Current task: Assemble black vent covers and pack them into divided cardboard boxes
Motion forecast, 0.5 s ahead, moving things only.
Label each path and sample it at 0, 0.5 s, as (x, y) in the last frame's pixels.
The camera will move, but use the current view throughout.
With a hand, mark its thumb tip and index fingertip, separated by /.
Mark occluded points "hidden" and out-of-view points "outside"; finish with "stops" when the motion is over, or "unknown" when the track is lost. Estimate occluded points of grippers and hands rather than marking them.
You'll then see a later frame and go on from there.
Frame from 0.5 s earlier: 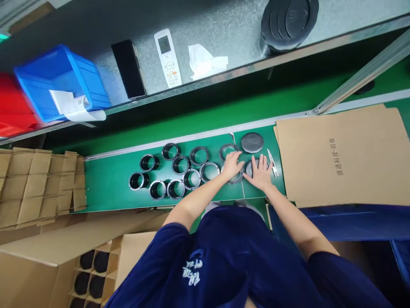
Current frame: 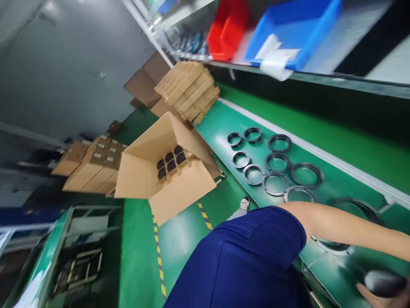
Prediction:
black round vent cover: (270, 197) (203, 176)

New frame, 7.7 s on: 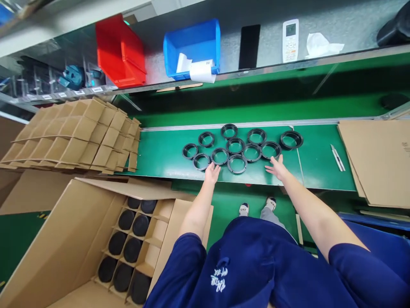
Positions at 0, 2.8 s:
left hand: (212, 163)/(212, 160) (284, 141)/(279, 134)
right hand: (271, 156)/(282, 154) (335, 173)/(337, 165)

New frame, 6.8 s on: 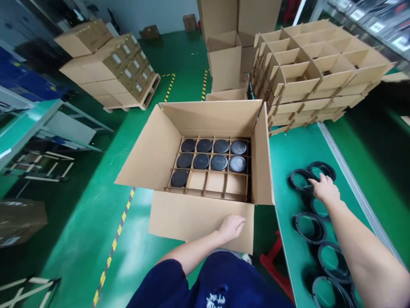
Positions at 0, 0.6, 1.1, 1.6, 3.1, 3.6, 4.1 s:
black plastic ring: (322, 172) (340, 174) stops
black plastic ring: (301, 181) (320, 182) stops
left hand: (242, 225)/(246, 224) (212, 255)/(217, 255) unknown
right hand: (315, 186)/(306, 180) (257, 250)/(250, 241) unknown

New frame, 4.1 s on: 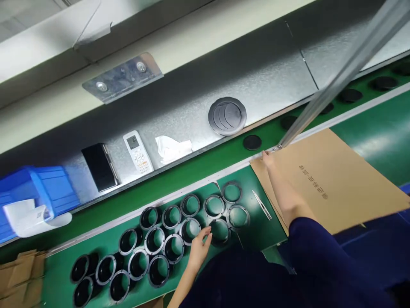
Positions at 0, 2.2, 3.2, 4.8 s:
black round vent cover: (252, 142) (195, 255) (242, 221) (244, 228)
black round vent cover: hidden hidden (279, 144) (202, 219)
left hand: (211, 235)/(212, 229) (168, 260)/(182, 253) (192, 247)/(199, 242) (177, 229)/(195, 221)

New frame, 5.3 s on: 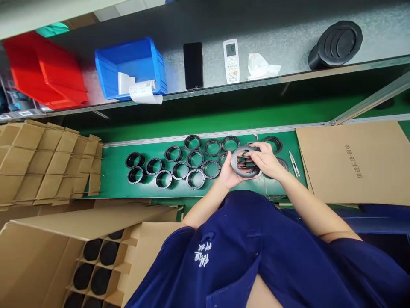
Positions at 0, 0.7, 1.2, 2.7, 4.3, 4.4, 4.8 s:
black round vent cover: (282, 165) (282, 165) (282, 165) (152, 247) hidden hidden hidden
black round vent cover: (245, 162) (247, 165) (268, 145) outside hidden hidden hidden
left hand: (229, 152)/(248, 154) (240, 152)/(254, 155) (238, 150)/(247, 154) (120, 289)/(90, 305) unknown
right hand: (251, 156)/(244, 157) (246, 178)/(246, 155) (263, 147)/(272, 133) (172, 235)/(150, 219) (181, 244)/(185, 234) (189, 244)/(192, 233) outside/(409, 294)

